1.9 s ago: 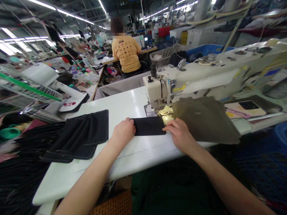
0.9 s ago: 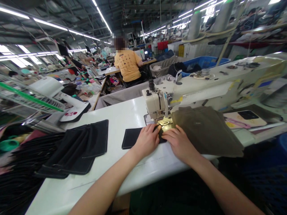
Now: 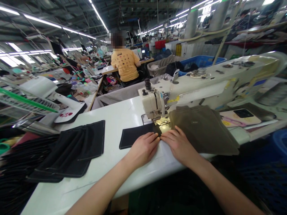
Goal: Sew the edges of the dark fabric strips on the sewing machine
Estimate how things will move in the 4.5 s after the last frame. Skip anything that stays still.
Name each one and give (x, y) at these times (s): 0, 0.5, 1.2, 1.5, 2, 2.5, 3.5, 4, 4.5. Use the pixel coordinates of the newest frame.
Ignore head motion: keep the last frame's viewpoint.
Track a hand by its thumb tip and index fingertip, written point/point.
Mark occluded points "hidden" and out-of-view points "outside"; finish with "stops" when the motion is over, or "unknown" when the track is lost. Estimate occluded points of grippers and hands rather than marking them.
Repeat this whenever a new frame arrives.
black folded fabric strip: (140, 136) (137, 124) (162, 153) (162, 154) (159, 151) (154, 139) (120, 135) (98, 138) (98, 138)
left hand: (157, 146)/(161, 140) (152, 130)/(156, 128) (154, 137)/(159, 133) (154, 137)/(159, 132) (157, 144)/(162, 139) (152, 133)/(156, 129) (118, 140)/(122, 134) (144, 144)/(149, 141) (179, 134)/(189, 126)
right hand: (169, 141)/(158, 139) (162, 132)/(155, 131) (162, 137)/(156, 136) (162, 137)/(157, 136) (163, 140)/(157, 138) (159, 132)/(156, 130) (177, 143)/(183, 146) (180, 143)/(185, 145) (188, 135)/(186, 140)

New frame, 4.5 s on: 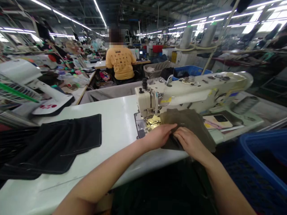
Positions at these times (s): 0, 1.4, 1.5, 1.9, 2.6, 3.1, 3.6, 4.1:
black fabric piece with olive backing: (187, 127) (185, 129) (185, 130) (187, 130) (159, 151) (139, 146) (134, 141) (133, 143)
left hand: (168, 133)/(177, 126) (172, 131)/(170, 134) (172, 137)/(171, 140) (174, 148)/(174, 143) (131, 181)/(142, 163) (119, 150)/(121, 155) (118, 145)/(120, 149) (118, 143)/(116, 147)
right hand: (176, 133)/(174, 138) (174, 152)/(175, 149) (175, 151)/(174, 152) (177, 144)/(178, 148) (178, 163)/(164, 160) (155, 144)/(154, 141) (151, 138)/(150, 136) (149, 138)/(146, 137)

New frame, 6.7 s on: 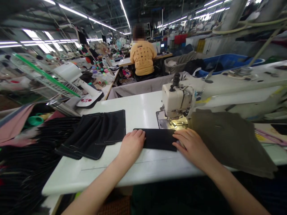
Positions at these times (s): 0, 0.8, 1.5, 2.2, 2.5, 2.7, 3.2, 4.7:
black fabric piece with olive backing: (157, 139) (162, 121) (163, 120) (160, 113) (155, 113) (153, 132) (154, 135) (151, 122)
left hand: (144, 138)/(145, 134) (165, 119)/(167, 112) (165, 121)/(167, 118) (165, 130)/(172, 128) (167, 127)/(170, 123) (172, 131)/(172, 130) (170, 136)/(173, 133) (167, 127)/(171, 124)
right hand: (174, 142)/(173, 137) (173, 142)/(171, 136) (174, 140)/(171, 135) (173, 137)/(170, 130) (174, 138)/(171, 131) (174, 138)/(171, 132) (174, 141)/(172, 136) (174, 136)/(172, 131)

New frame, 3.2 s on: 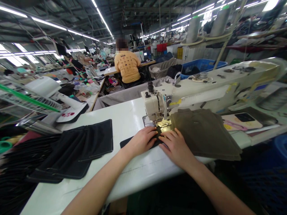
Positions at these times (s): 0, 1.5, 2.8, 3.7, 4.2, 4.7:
black fabric piece with olive backing: (141, 141) (137, 129) (141, 144) (141, 139) (140, 137) (138, 126)
left hand: (156, 139)/(159, 136) (153, 131)/(157, 128) (160, 144)/(164, 139) (157, 138)/(161, 132) (160, 146)/(162, 142) (154, 133)/(158, 130)
right hand: (160, 144)/(158, 139) (160, 139)/(158, 134) (171, 150)/(161, 151) (168, 141)/(160, 142) (167, 143)/(158, 141) (162, 134)/(156, 133)

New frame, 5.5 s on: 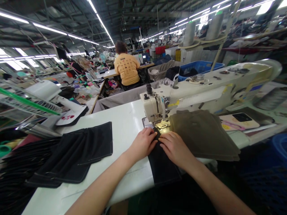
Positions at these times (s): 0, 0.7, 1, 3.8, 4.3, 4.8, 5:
black fabric piece with olive backing: (161, 156) (160, 155) (160, 154) (157, 149) (158, 152) (154, 173) (159, 168)
left hand: (156, 140)/(157, 134) (156, 140)/(158, 133) (156, 141)/(160, 136) (163, 146)/(157, 132) (164, 150)/(157, 135) (157, 164)/(155, 153) (149, 145)/(147, 140)

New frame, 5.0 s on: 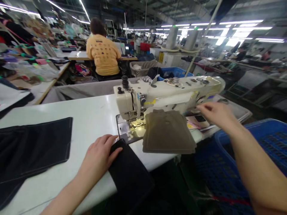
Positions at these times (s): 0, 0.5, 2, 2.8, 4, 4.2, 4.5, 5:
black fabric piece with olive backing: (128, 171) (128, 172) (121, 176) stops
small metal thread snips: (208, 128) (195, 119) (119, 142) (118, 143) (120, 145) stops
left hand: (120, 146)/(119, 141) (119, 148)/(120, 146) (118, 148)/(120, 147) (118, 148)/(119, 149) (117, 147)/(119, 148) (117, 147)/(119, 148) stops
right hand: (200, 105)/(200, 107) (193, 122)/(190, 121) (127, 143)/(123, 136) (126, 145)/(121, 139) (128, 146)/(123, 141) stops

